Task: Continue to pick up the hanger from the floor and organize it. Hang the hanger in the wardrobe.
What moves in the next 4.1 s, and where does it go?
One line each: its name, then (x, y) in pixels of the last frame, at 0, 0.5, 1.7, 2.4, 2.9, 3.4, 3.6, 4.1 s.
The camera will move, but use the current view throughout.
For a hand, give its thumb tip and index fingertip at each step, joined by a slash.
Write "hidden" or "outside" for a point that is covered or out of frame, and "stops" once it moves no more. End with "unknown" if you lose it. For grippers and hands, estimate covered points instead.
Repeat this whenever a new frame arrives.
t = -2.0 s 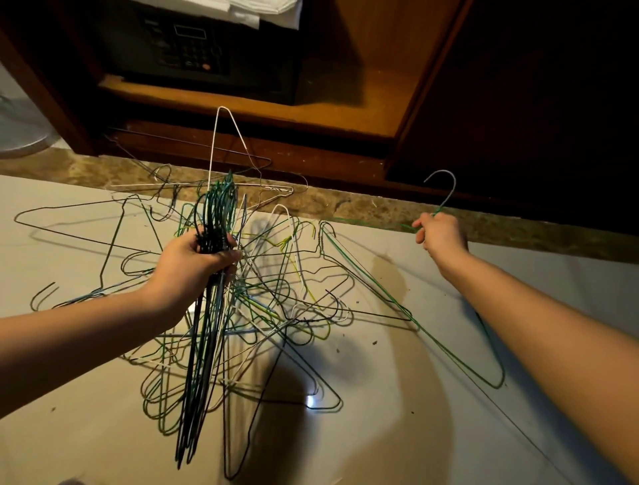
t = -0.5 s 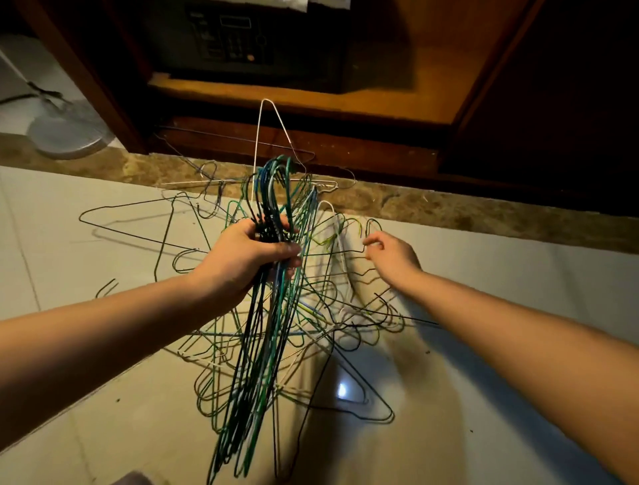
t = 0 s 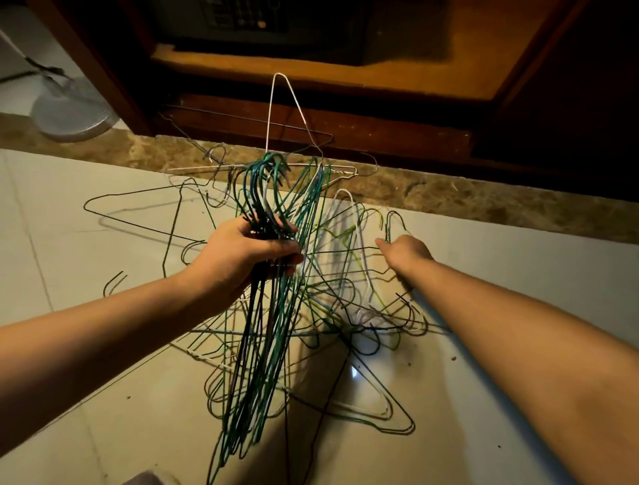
bunch of green wire hangers: (266, 300) (258, 294) (308, 259) (329, 119) hidden hidden hidden hidden
dark green wire hanger: (391, 275) (425, 255) (317, 275) hidden hidden hidden hidden hidden
left hand: (296, 246)/(298, 228) (286, 240)/(287, 223) (307, 192)/(303, 167) unknown
right hand: (379, 237)/(390, 255) (421, 204)/(426, 225) (314, 175)/(299, 154) unknown

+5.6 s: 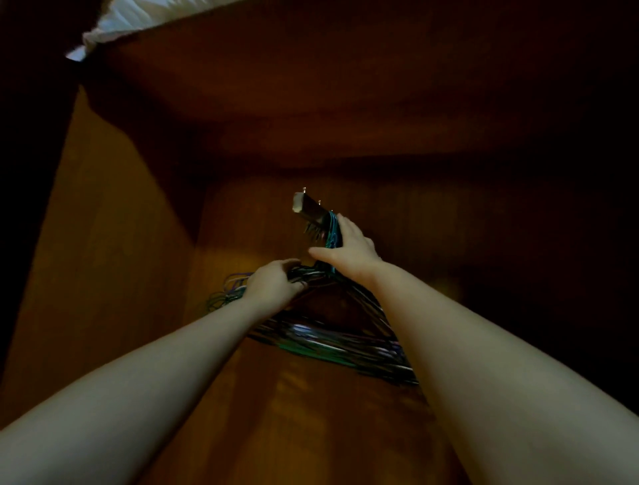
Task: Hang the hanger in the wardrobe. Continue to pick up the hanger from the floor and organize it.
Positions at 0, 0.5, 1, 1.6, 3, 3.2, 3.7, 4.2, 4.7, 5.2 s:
bunch of green wire hangers: (324, 310) (341, 307) (357, 307) (357, 307) hidden hidden hidden hidden hidden hidden
left hand: (306, 280)/(301, 256) (255, 282)/(259, 262) unknown
right hand: (309, 246)/(339, 211) (317, 241)/(337, 225) unknown

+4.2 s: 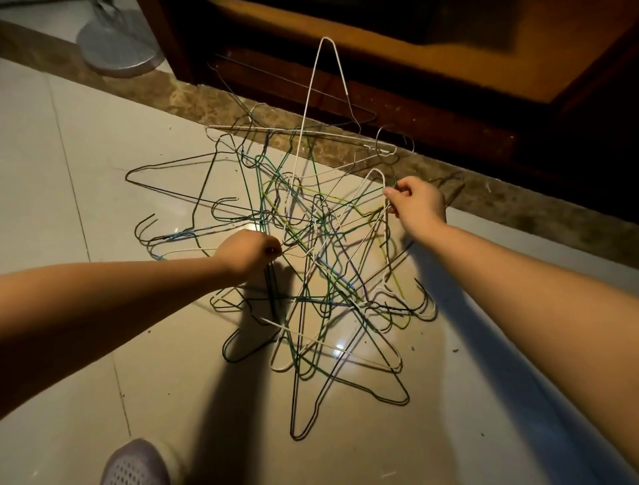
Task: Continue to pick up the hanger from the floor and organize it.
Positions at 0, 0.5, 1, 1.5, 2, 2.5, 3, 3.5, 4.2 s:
pinkish-brown wire hanger: (384, 225) (396, 232) (307, 232) (264, 236) (180, 260) (156, 274) (154, 277) (166, 270) (189, 274)
white wire hanger: hidden hidden hidden hidden (343, 273) (330, 275) (364, 259) (377, 212) (397, 203)
left hand: (277, 248)/(281, 248) (324, 216)/(329, 186) (327, 177)/(341, 143) (271, 180)/(286, 164) (234, 226)/(241, 215) (203, 234)/(207, 229) (206, 237)/(213, 235) (209, 232)/(216, 227) (239, 239)/(245, 234)
right hand: (385, 186)/(389, 189) (392, 172)/(392, 181) (310, 185)/(301, 183) (293, 196)/(293, 157) (313, 218)/(323, 230) (310, 241)/(317, 247) (324, 248)/(318, 243) (354, 241)/(339, 227) (370, 229)/(353, 223)

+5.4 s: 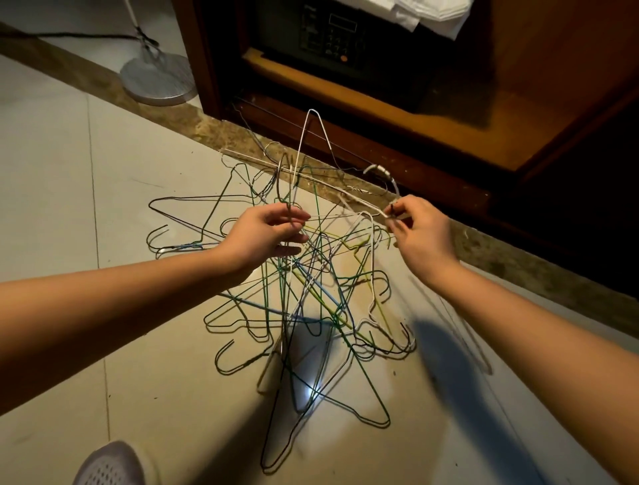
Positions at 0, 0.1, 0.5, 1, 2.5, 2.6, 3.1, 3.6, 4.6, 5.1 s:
pinkish-brown wire hanger: (280, 270) (284, 270) (286, 271) (247, 274) (156, 252) (163, 249) (193, 226) (221, 229) (234, 251) (230, 248)
white wire hanger: (409, 250) (395, 260) (305, 266) (256, 277) (152, 251) (161, 248) (192, 221) (228, 231) (239, 256) (261, 250)
gray hanger with dark hook: hidden hidden hidden hidden (320, 270) (320, 261) (301, 211) (252, 230) (245, 238) (264, 231)
left hand: (297, 224)/(310, 216) (305, 222)/(317, 215) (305, 221)/(315, 211) (269, 229)/(282, 219) (180, 185)/(196, 180) (181, 181)/(198, 179) (195, 158)/(210, 147) (226, 163)/(219, 138) (239, 185)/(228, 154) (225, 180)/(234, 162)
right hand: (390, 216)/(384, 211) (368, 212)/(366, 210) (303, 219)/(310, 220) (273, 211)/(263, 205) (314, 222)/(312, 223) (315, 219)/(312, 219) (306, 220)/(295, 218) (259, 263)/(250, 257) (231, 245)/(229, 234) (258, 243)/(251, 235)

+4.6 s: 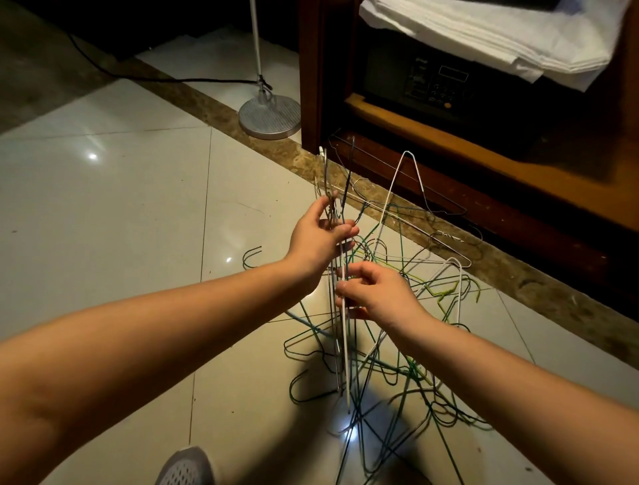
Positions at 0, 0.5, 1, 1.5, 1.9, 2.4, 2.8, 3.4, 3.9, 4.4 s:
pinkish-brown wire hanger: (332, 285) (326, 281) (329, 280) (314, 284) (310, 285) (305, 277) (320, 282) (297, 290) (292, 296) (306, 282)
white wire hanger: (344, 295) (365, 291) (363, 284) (339, 289) (326, 289) (322, 282) (327, 287) (295, 294) (293, 301) (307, 287)
gray hanger with dark hook: (345, 275) (365, 271) (366, 269) (341, 274) (327, 275) (329, 272) (332, 283) (311, 288) (302, 298) (313, 288)
teal-green wire hanger: hidden hidden hidden hidden hidden hidden hidden (424, 346) (431, 347) (449, 318)
left hand: (346, 224)/(339, 194) (334, 218)/(342, 201) (335, 206)/(340, 186) (323, 230)/(331, 195) (326, 222)/(320, 198) (313, 208)/(318, 193) (313, 211)/(323, 205) (343, 253)/(355, 256) (330, 258)/(338, 258) (333, 239)/(347, 240)
right hand: (334, 281)/(333, 270) (357, 282)/(352, 274) (361, 285)/(359, 278) (335, 282)/(333, 272) (322, 276)/(320, 264) (332, 276)/(324, 270) (336, 278)/(327, 267) (430, 322)/(436, 334) (433, 322)/(428, 328) (446, 277)/(440, 275)

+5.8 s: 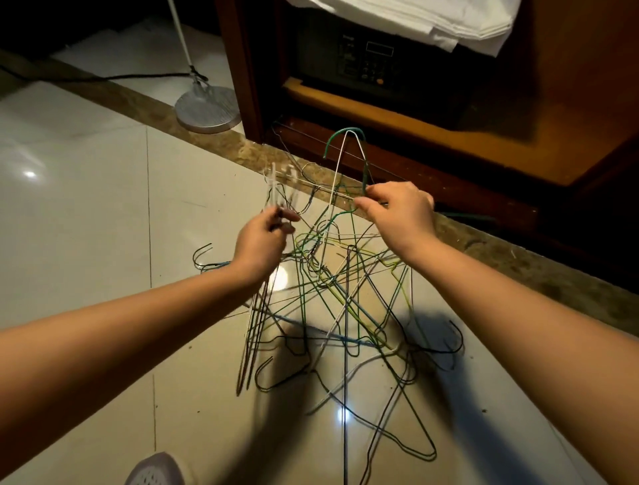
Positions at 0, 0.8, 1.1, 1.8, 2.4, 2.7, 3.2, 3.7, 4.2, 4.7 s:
white wire hanger: (262, 290) (296, 299) (270, 293) hidden hidden hidden hidden hidden hidden hidden
teal-green wire hanger: (384, 215) (306, 289) (275, 298) (275, 317) (284, 318) (284, 322) (276, 315) (271, 313) (242, 307) (249, 298)
blue-purple wire hanger: (369, 360) (369, 360) (369, 360) (369, 360) (404, 339) (398, 334) (396, 318) (372, 304) (408, 293) (329, 272)
left hand: (280, 225)/(300, 217) (296, 224)/(299, 207) (294, 222)/(302, 214) (322, 266)/(329, 264) (323, 265)/(335, 263) (320, 261)/(334, 260) (304, 251)/(318, 251) (294, 245)/(311, 244) (270, 233)/(285, 235) (264, 218)/(277, 216)
right hand: (357, 191)/(360, 196) (297, 214)/(298, 211) (331, 230)/(324, 218) (416, 338)/(429, 310) (457, 281)/(460, 290) (461, 260)/(455, 266) (428, 223)/(406, 226) (384, 258)/(390, 240) (412, 242)/(400, 242) (327, 234)/(329, 216)

